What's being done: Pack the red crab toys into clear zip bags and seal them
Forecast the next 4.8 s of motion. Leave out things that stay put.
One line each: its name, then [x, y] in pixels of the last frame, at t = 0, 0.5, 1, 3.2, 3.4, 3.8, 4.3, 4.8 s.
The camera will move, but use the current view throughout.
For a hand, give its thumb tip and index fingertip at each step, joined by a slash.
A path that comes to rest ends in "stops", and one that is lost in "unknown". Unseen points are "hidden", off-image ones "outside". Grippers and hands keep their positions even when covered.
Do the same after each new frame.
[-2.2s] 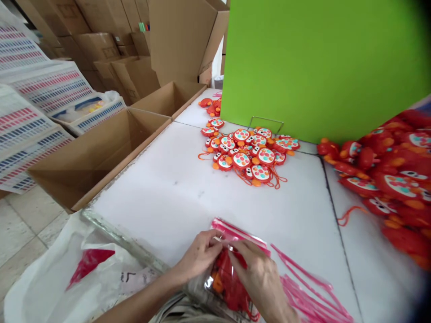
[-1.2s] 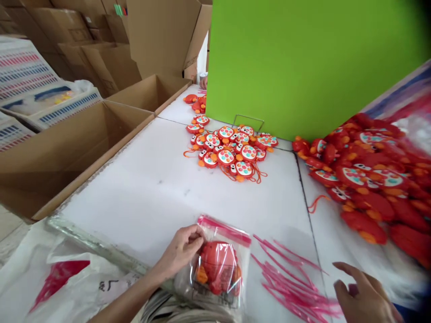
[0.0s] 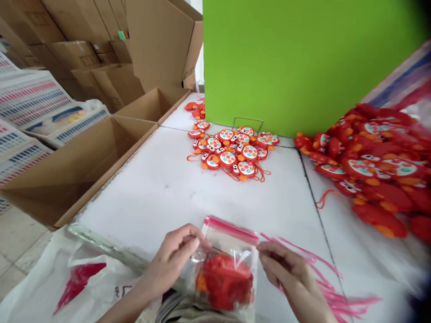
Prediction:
red crab toy: [226, 281] [221, 271] [204, 257] hidden hidden hidden hidden hidden
clear zip bag: [226, 274] [221, 269] [204, 253] hidden hidden hidden hidden hidden
red crab toy: [228, 159] [228, 159] [228, 159] [235, 224] [237, 230] [230, 242] [224, 270] [220, 272]
clear zip bag: hidden hidden hidden [228, 270] [219, 265] [222, 268] [224, 272] [221, 273]
left hand: [200, 242]/[203, 249] [199, 234]/[198, 238] [181, 229]/[175, 234] [228, 243]/[232, 248] [207, 225]/[211, 223] [213, 221]/[213, 230] [220, 228]/[220, 237] [214, 226]/[216, 235]
right hand: [261, 253]/[259, 255] [249, 248]/[246, 253] [250, 243]/[243, 248] [243, 235]/[246, 243] [244, 239]/[247, 250] [242, 245]/[243, 250] [230, 248]/[236, 257] [226, 244]/[220, 256]

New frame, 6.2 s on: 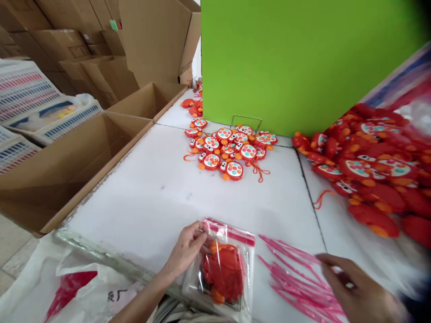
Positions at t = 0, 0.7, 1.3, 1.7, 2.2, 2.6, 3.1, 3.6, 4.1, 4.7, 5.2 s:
red crab toy: [223, 270] [242, 257] [238, 258] [235, 270] [225, 277] [214, 268] [108, 141] hidden hidden hidden hidden
clear zip bag: [223, 271] [240, 255] [238, 255] [235, 265] [224, 273] [213, 266] [107, 140] hidden hidden hidden hidden
red crab toy: [234, 170] [234, 170] [234, 170] [234, 170] [234, 170] [234, 170] [234, 170] [234, 170] [232, 169] [249, 225] [258, 276]
clear zip bag: hidden hidden hidden hidden hidden hidden [223, 261] [223, 261] [218, 237] [231, 265] [227, 274]
left hand: [210, 233]/[208, 236] [198, 226]/[198, 228] [228, 221]/[230, 223] [217, 229]/[216, 233] [200, 241]/[203, 247] [190, 239]/[188, 241] [188, 225]/[194, 216] [223, 252]/[232, 246] [228, 251]/[227, 249] [230, 263]/[235, 243] [220, 259]/[226, 234]

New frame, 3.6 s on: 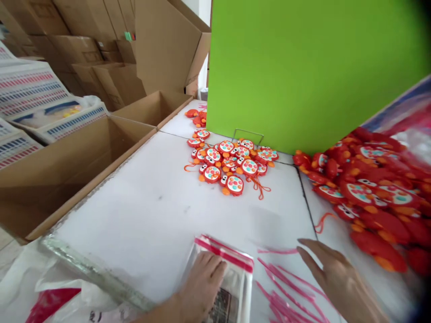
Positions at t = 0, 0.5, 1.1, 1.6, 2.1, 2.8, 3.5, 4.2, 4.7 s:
red crab toy: [234, 185] [232, 184] [249, 248] [256, 308] [246, 294] [234, 277] [229, 322] [231, 308] [229, 305]
clear zip bag: [226, 287] [216, 265] [230, 304] [226, 314] [221, 320] outside outside outside outside
left hand: [218, 274]/[228, 268] [224, 273]/[223, 271] [226, 288]/[232, 265] [215, 282]/[223, 254] [227, 285]/[229, 285] [211, 252]/[213, 257] [223, 267]/[224, 275] [211, 260]/[211, 267] [212, 262]/[211, 266]
right hand: [295, 245]/[290, 239] [231, 193]/[228, 178] [254, 251]/[252, 249] [267, 297]/[263, 273] unknown

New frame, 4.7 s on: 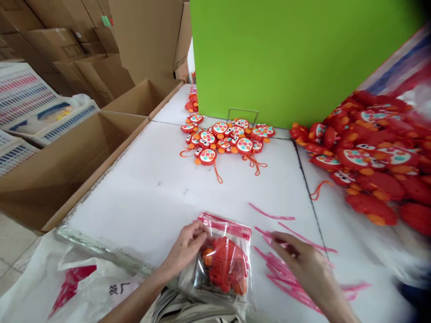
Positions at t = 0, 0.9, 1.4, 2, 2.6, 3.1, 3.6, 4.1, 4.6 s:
red crab toy: [226, 265] [187, 229] [91, 149] hidden hidden hidden hidden hidden hidden
clear zip bag: [224, 263] [187, 228] [90, 148] hidden hidden hidden hidden hidden hidden
red crab toy: [207, 156] [207, 156] [206, 155] [213, 189] [241, 257] [244, 232] [231, 238] [221, 270] [218, 266]
clear zip bag: hidden [215, 261] [220, 230] [223, 233] [217, 262] [213, 266] [209, 269] [217, 270] [216, 266]
left hand: [211, 233]/[211, 237] [149, 205]/[145, 210] [217, 240]/[223, 232] [222, 238]/[222, 242] [213, 245]/[221, 223] unknown
right hand: [277, 243]/[274, 238] [258, 241]/[253, 247] [213, 172]/[203, 161] [219, 181]/[215, 175] [245, 252]/[238, 238] [249, 248]/[251, 231] [241, 251]/[239, 234] [227, 246]/[234, 265] [228, 243]/[221, 246]

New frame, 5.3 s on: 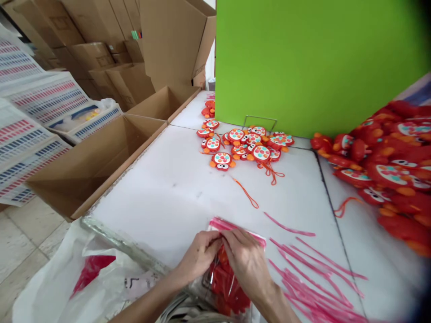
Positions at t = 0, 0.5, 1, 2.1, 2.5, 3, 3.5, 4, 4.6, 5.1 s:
red crab toy: [222, 160] [222, 160] [222, 160] [222, 160] [220, 161] [249, 191] [258, 227] [264, 246] [265, 238] [250, 247]
clear zip bag: hidden hidden hidden [201, 224] [201, 224] [218, 230] [248, 261] [242, 269] [243, 276] [232, 280]
left hand: [224, 240]/[226, 252] [219, 237]/[220, 246] [219, 239]/[221, 246] unknown
right hand: [227, 239]/[221, 241] [318, 255]/[316, 257] [287, 258]/[284, 255] [252, 199]/[247, 190] [212, 160]/[215, 154] [251, 189]/[254, 187] [262, 227]/[265, 214] [275, 244]/[270, 233] [282, 248]/[271, 234] [261, 264]/[261, 243]

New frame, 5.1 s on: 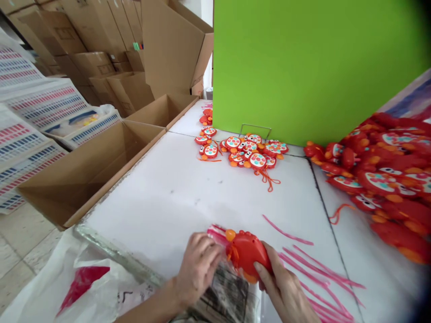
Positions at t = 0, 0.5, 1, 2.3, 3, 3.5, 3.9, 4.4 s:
red crab toy: [248, 256] [240, 287] [238, 299] [240, 280] [238, 276] [236, 281] [211, 257] hidden
clear zip bag: [230, 285] hidden [247, 311] [276, 303] [272, 292] [263, 295] [215, 258] hidden
left hand: [220, 252]/[224, 255] [228, 239]/[228, 251] [229, 255]/[232, 267] [223, 244]/[224, 250] [222, 242]/[223, 247] [210, 242]/[210, 248] [186, 232]/[182, 230] unknown
right hand: [259, 273]/[259, 251] [250, 267]/[238, 262] [232, 249]/[229, 258] [259, 256]/[258, 260] [256, 251]/[256, 251] [264, 262]/[260, 268] [291, 247]/[286, 249] [333, 248]/[325, 242]

